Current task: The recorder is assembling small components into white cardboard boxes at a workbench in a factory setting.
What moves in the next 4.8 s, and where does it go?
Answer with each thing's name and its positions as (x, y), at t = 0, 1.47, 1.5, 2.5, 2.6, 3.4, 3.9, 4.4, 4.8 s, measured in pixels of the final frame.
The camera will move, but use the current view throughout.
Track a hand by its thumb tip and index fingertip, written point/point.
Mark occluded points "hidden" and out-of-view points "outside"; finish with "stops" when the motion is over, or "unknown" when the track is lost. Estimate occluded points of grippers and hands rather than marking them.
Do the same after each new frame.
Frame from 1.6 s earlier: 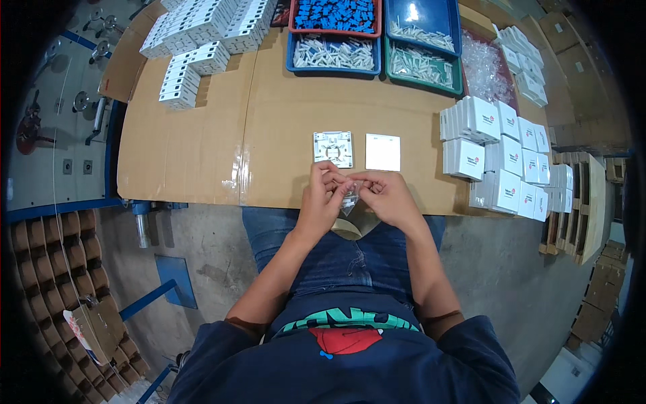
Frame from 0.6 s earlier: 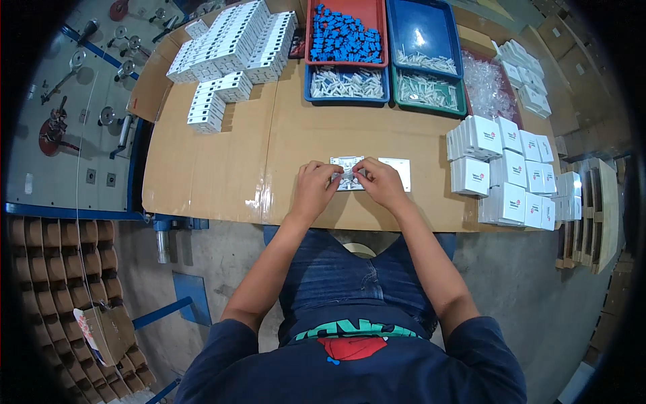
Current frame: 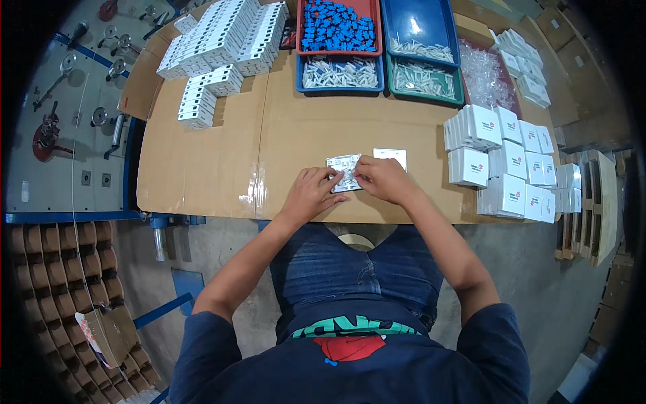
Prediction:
white square box base: (344, 173) (352, 169) (352, 168) (355, 176) (355, 176) (355, 176) (355, 176) (355, 176) (360, 183)
small blue connector: hidden hidden hidden hidden hidden (353, 19) (368, 107) (368, 179) (356, 170)
left hand: (341, 193)/(341, 176) (344, 191)/(330, 156) (345, 192)/(329, 155) (349, 200)/(331, 161) (349, 202)/(331, 162) (348, 209)/(332, 170) (351, 195)/(332, 151) (354, 201)/(340, 162) (357, 201)/(342, 163)
right hand: (359, 179)/(360, 176) (373, 178)/(374, 172) (374, 177)/(375, 171) (358, 14)/(356, 7) (355, 15)/(354, 8) (359, 21)/(356, 22) (376, 111)/(370, 104) (376, 174)/(366, 168) (356, 171)/(357, 161)

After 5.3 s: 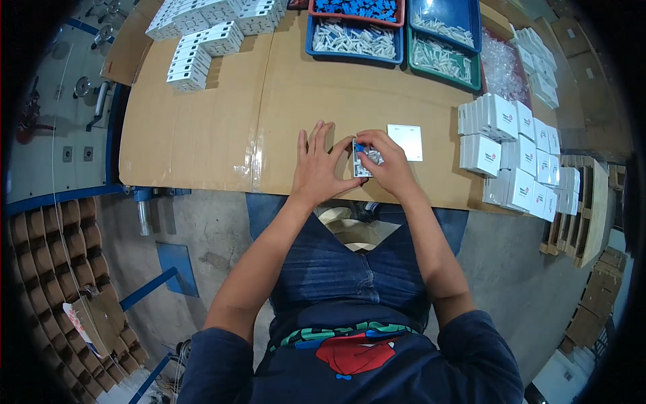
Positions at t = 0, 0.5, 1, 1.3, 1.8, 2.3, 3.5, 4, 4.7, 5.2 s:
white square box base: (367, 159) (367, 159) (367, 158) (365, 159) (373, 158) (373, 158) (368, 172) (367, 176) (372, 183) (372, 182)
white box lid with logo: (406, 142) (406, 142) (406, 142) (406, 142) (404, 144) (405, 139) (400, 184) (383, 187) stops
left hand: (363, 178)/(351, 137) (363, 178)/(351, 137) (363, 178)/(352, 136) (362, 178)/(352, 136) (361, 179)/(350, 137) (364, 179)/(349, 131) (351, 161)/(371, 145) (357, 167)/(382, 164) (358, 169)/(389, 168) (374, 182)/(377, 165)
right hand: (362, 153)/(360, 138) (365, 154)/(362, 142) (365, 154)/(363, 143) (364, 160)/(361, 144) (393, 152)/(396, 137) (407, 150)/(425, 146) (377, 204)/(402, 148) (365, 207)/(382, 154) (365, 212)/(380, 155) (367, 213)/(380, 157)

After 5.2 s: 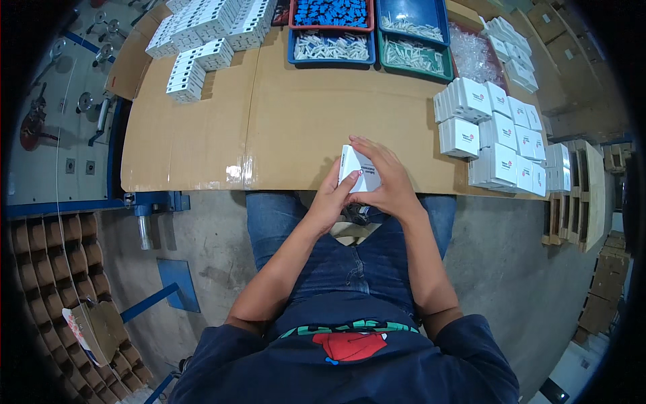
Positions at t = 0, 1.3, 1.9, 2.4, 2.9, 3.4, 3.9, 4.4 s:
white square box base: (352, 170) (353, 171) (362, 179) (368, 181) (369, 185) (368, 192) (364, 171) (361, 165)
white box lid with logo: (360, 170) (353, 184) (363, 191) (369, 192) (370, 195) (369, 200) (366, 178) (363, 166)
small blue connector: hidden (332, 165) (341, 178) (345, 182) (343, 190) (341, 196) hidden hidden
left hand: (353, 169)/(357, 155) (336, 179)/(335, 163) (344, 189)/(342, 172) (347, 193)/(345, 176) (352, 204)/(349, 178) (354, 207)/(350, 188) (355, 181)/(353, 161) (348, 167)/(344, 152)
right hand: (349, 198)/(355, 142) (360, 189)/(364, 170) (370, 188)/(369, 175) (372, 196)/(372, 177) (368, 204)/(371, 179) (367, 208)/(372, 190) (378, 175)/(380, 161) (372, 175)/(374, 163)

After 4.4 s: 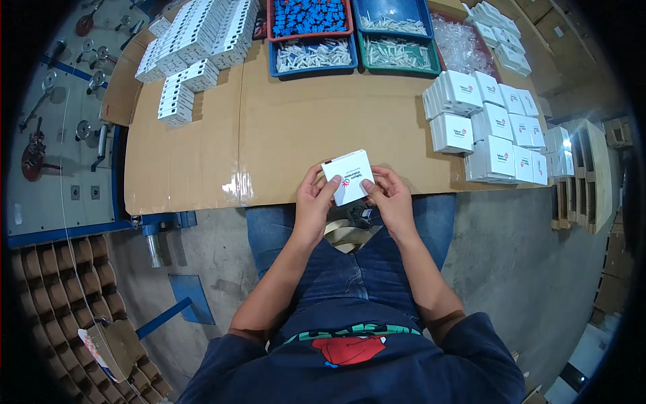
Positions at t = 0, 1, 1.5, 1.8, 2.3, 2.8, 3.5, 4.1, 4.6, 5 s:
white square box base: (348, 177) (287, 120) (201, 87) stops
white box lid with logo: (349, 178) (286, 125) (201, 89) stops
white square box base: (452, 135) (452, 135) (452, 135) (452, 135) (452, 135) (452, 135) (452, 136) (433, 150) (370, 189) (366, 193)
white box lid with logo: (457, 132) (457, 132) (457, 132) (457, 132) (457, 132) (457, 132) (455, 131) (438, 147) (381, 189) (375, 193)
left hand: (338, 178)/(334, 163) (273, 213)/(273, 216) (267, 214)/(269, 225) (266, 211)/(267, 224) (266, 211)/(267, 223) (259, 213)/(262, 224) (292, 211)/(290, 215) (345, 182)/(365, 188) (360, 170)/(378, 170) (362, 178)/(372, 173)
right hand: (364, 183)/(366, 170) (312, 133)/(312, 117) (223, 90)/(228, 80) (218, 88)/(223, 80) (221, 90)/(229, 87) (288, 111)/(290, 112) (437, 151)/(453, 134) (427, 175)/(441, 155) (373, 221)/(388, 190) (362, 220)/(373, 170)

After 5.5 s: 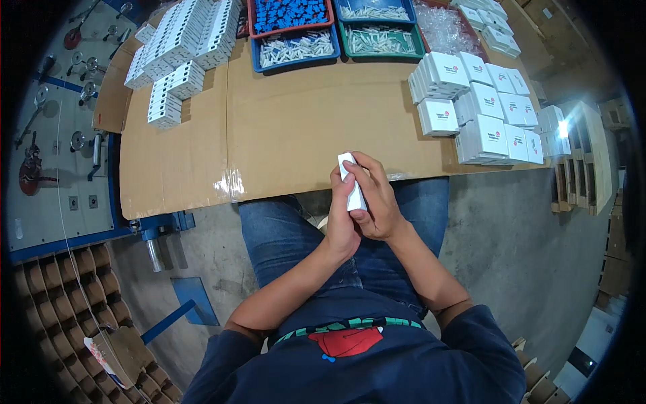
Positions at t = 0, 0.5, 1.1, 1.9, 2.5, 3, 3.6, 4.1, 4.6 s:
white square box base: (349, 182) (349, 186) (346, 190) (350, 181) (345, 186) (333, 186) (331, 198) (330, 198) (325, 199)
white box lid with logo: (356, 181) (357, 184) (353, 186) (356, 180) (353, 184) (341, 181) (342, 194) (341, 188) (334, 197)
left hand: (342, 173)/(358, 166) (341, 177)/(353, 165) (357, 207)/(331, 155) (344, 175)/(367, 176) (333, 177)/(356, 176) (299, 164)/(347, 164) (310, 173)/(347, 168) (308, 176)/(340, 168) (353, 224)/(310, 162)
right hand: (349, 214)/(348, 161) (353, 215)/(347, 166) (350, 196)/(341, 155) (348, 210)/(346, 165) (350, 207)/(344, 168) (345, 227)/(341, 165) (331, 233)/(332, 167) (337, 224)/(334, 163) (325, 196)/(316, 174)

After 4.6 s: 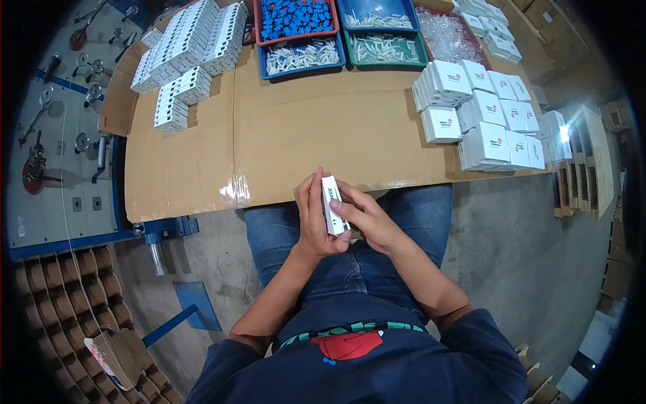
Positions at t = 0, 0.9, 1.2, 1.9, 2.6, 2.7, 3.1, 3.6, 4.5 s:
white square box base: (332, 205) (330, 203) (274, 188) (309, 146) stops
white box lid with logo: (340, 204) (342, 201) (379, 172) (364, 137) stops
left hand: (359, 230)/(317, 170) (351, 234)/(313, 171) (262, 204)/(258, 159) (317, 168)/(288, 136) (312, 158)/(287, 134) (311, 158)/(289, 136) (311, 160)/(289, 138) (295, 158)/(279, 144) (298, 163)/(281, 149)
right hand: (332, 203)/(322, 181) (338, 191)/(321, 176) (386, 154)/(360, 152) (372, 140)/(380, 126) (358, 152)/(368, 136) (357, 152)/(368, 136) (355, 155)/(370, 138) (397, 122)/(401, 109) (472, 58)/(470, 57)

